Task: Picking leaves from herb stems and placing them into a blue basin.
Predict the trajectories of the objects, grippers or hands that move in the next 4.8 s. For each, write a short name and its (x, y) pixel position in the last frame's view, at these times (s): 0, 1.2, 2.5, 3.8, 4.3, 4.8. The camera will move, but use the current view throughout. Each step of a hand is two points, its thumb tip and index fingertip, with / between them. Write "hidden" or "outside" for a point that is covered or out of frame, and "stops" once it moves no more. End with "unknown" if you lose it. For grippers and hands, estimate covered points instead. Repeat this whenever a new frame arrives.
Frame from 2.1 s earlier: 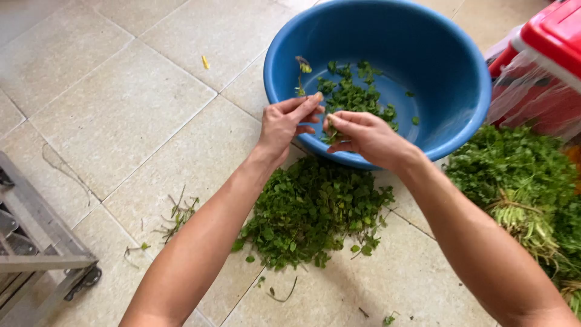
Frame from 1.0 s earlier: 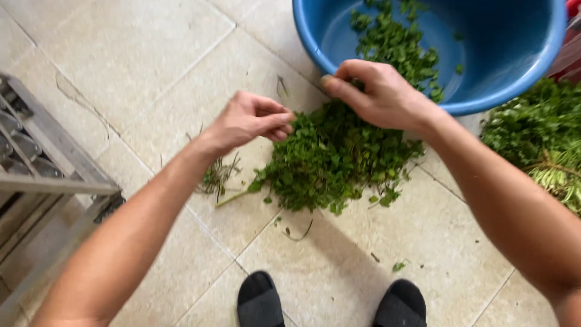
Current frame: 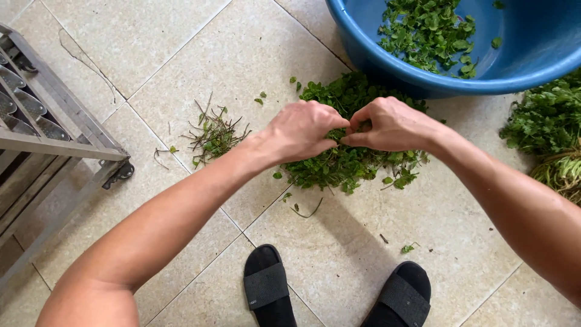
herb sprig with dark stem: (340, 134) (338, 91) (331, 92) hidden hidden hidden
left hand: (337, 143)/(347, 124) (335, 88)/(337, 82) (330, 79)/(326, 90) (299, 130)/(300, 124) (264, 129)/(267, 124) (282, 125)/(283, 118)
right hand: (349, 142)/(354, 137) (358, 98)/(353, 109) (357, 110)/(352, 101) (336, 128)/(340, 124) (330, 155)/(326, 151) (341, 143)/(343, 138)

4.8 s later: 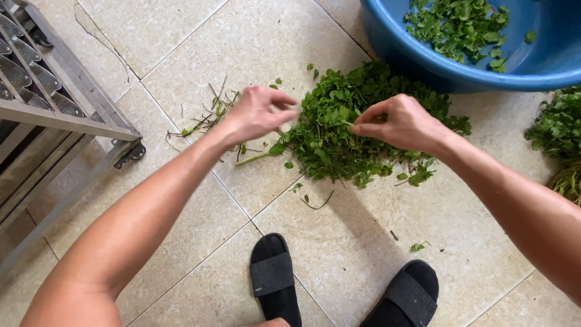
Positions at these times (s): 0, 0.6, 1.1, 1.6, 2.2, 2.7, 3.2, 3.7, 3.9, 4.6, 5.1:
small green herb sprig: (343, 119) (349, 101) (347, 95) (345, 78) hidden hidden hidden hidden hidden hidden hidden
small green herb sprig: hidden hidden hidden hidden (348, 143) (337, 117) (332, 119) (316, 130) hidden hidden hidden
herb sprig with light green leaves: hidden hidden hidden hidden hidden hidden hidden hidden hidden (321, 131) (332, 106)
left hand: (295, 112)/(296, 105) (347, 105)/(349, 102) (355, 85)/(354, 86) (343, 64)/(346, 63) (262, 125)/(257, 123) (337, 126)/(335, 128) (324, 118)/(326, 116) (304, 125)/(305, 127) (262, 137)/(247, 137) (308, 122)/(301, 129) (318, 120)/(317, 115)
right hand: (355, 133)/(358, 128) (353, 102)/(344, 93) (341, 106)/(337, 109) (359, 88)/(351, 102) (349, 143)/(348, 138) (344, 124)/(346, 125) (342, 122)/(339, 118) (334, 120)/(334, 120) (351, 104)/(349, 115) (354, 110)/(353, 125) (348, 106)/(347, 99)

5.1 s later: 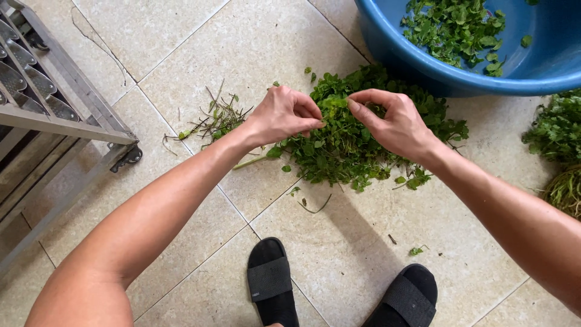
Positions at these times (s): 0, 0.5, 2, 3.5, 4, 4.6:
herb sprig with light green leaves: (333, 108) (341, 99) (299, 109) hidden hidden hidden
herb sprig with long pale stem: hidden hidden hidden (325, 122) (334, 131) (329, 133)
left hand: (318, 122)/(318, 117) (333, 119)/(332, 118) (289, 108)/(293, 107) (315, 112)/(314, 112) (325, 129)/(327, 125) (328, 139)/(332, 113)
right hand: (349, 108)/(348, 102) (341, 108)/(344, 104) (308, 101)/(311, 102) (340, 136)/(353, 121) (336, 144)/(353, 130) (330, 146)/(346, 134)

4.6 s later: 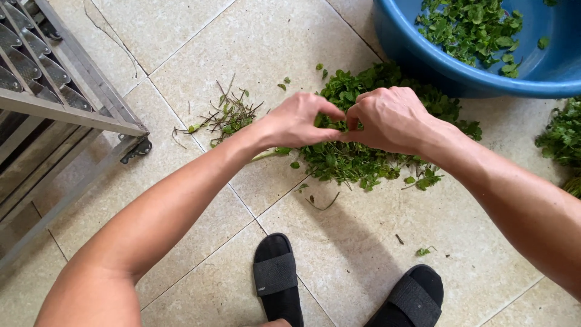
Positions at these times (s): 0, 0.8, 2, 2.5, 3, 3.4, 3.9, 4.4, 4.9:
herb sprig with long pale stem: (341, 130) (322, 131) (331, 99) (343, 90) (335, 75) (344, 63) hidden hidden hidden
branching herb sprig: hidden hidden hidden hidden hidden hidden (341, 150) (341, 126) (347, 83)
left hand: (340, 135)/(345, 110) (239, 111)/(215, 108) (256, 120)/(252, 104) (346, 100)/(341, 99) (341, 59)/(338, 66) (342, 55)/(344, 53) (248, 121)/(237, 107) (335, 129)/(352, 116) (330, 99)/(334, 94)
right hand: (342, 143)/(359, 131) (347, 143)/(358, 131) (340, 126)/(360, 121) (350, 117)/(356, 112) (338, 95)/(332, 92) (353, 73)/(347, 86) (338, 154)/(341, 151) (348, 135)/(353, 134) (370, 85)/(356, 96)

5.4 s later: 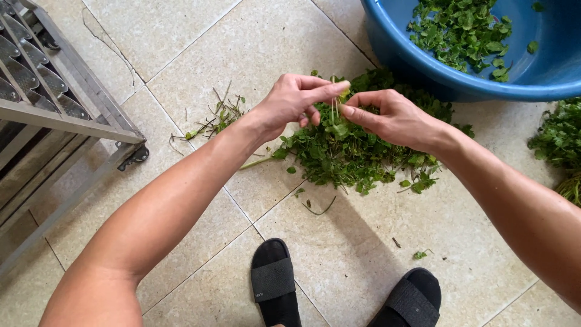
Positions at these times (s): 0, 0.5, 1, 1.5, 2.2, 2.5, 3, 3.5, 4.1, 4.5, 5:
branching herb sprig: (338, 105) (328, 86) (329, 79) (324, 66) (327, 69) (261, 63) hidden hidden hidden hidden hidden
small green herb sprig: hidden hidden hidden hidden hidden hidden (338, 146) (340, 118) (337, 87) (273, 95) hidden
left hand: (340, 88)/(340, 94) (327, 74)/(322, 78) (328, 60)/(322, 71) (315, 52)/(312, 62) (321, 58)/(316, 68) (258, 55)/(257, 62) (270, 125)/(266, 123) (335, 122)/(337, 118) (339, 88)/(340, 94) (269, 97)/(267, 105) (262, 133)/(261, 124)
right hand: (344, 111)/(348, 122) (364, 81)/(358, 92) (338, 101)/(333, 99) (344, 87)/(335, 102) (342, 82)/(345, 94) (351, 92)/(356, 118) (338, 147)/(342, 147) (344, 119)/(347, 117) (347, 92)/(339, 108) (340, 141)/(348, 160) (333, 171)/(332, 168)

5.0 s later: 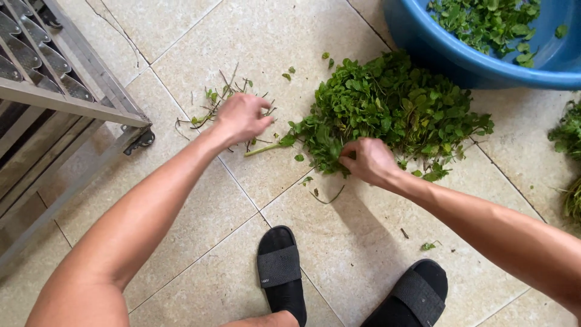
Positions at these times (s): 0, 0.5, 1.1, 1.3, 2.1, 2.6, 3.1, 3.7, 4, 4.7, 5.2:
long herb sprig with broad leaves: hidden hidden (335, 136) (339, 127) (367, 77) (346, 74) (354, 72) (353, 73) (354, 72) (355, 65) (345, 70)
left hand: (268, 118)/(268, 108) (327, 114)/(343, 97) (332, 139)/(327, 140) (333, 131)/(331, 127) (353, 100)/(349, 100) (346, 72)/(342, 77) (352, 63)/(347, 64) (354, 59)/(350, 63) (352, 62)/(351, 58) (361, 51)/(361, 44) (349, 57)/(342, 64)
right hand: (342, 160)/(340, 156) (370, 124)/(369, 118) (370, 121)/(370, 116) (365, 119)/(366, 115) (408, 65)/(402, 88) (363, 104)/(360, 91) (373, 92)/(369, 94) (362, 79)/(355, 79) (361, 67)/(356, 77) (363, 80)/(363, 81) (359, 80)/(358, 72)

